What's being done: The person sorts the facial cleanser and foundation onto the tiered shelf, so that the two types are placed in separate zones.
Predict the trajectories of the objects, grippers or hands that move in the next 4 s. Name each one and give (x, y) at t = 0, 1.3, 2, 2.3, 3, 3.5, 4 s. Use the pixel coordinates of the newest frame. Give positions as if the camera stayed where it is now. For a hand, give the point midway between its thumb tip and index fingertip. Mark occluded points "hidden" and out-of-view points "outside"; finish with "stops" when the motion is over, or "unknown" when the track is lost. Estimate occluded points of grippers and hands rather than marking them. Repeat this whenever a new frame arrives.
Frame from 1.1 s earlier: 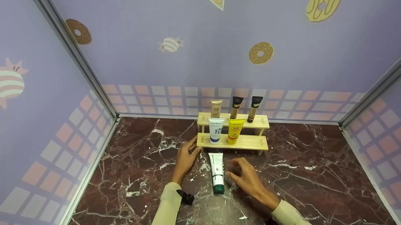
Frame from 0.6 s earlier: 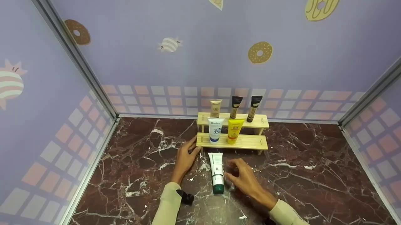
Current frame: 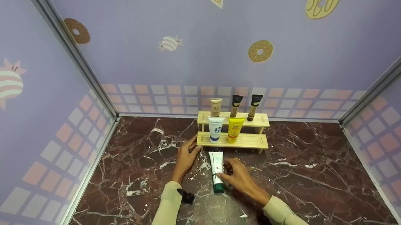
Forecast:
white cleanser tube with green cap: (217, 171) (215, 171) (215, 171) (215, 171) (218, 170) (230, 169) (244, 160)
right hand: (218, 165) (211, 165) (210, 166) (210, 167) (215, 167) (227, 165) (241, 156)

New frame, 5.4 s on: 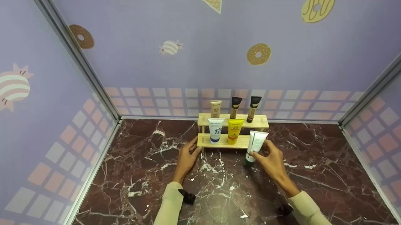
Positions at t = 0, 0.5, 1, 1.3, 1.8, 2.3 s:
white cleanser tube with green cap: (254, 148) (256, 143) (256, 139) (255, 137) (254, 133) (255, 130)
right hand: (252, 146) (253, 141) (253, 136) (252, 134) (253, 131) (253, 129)

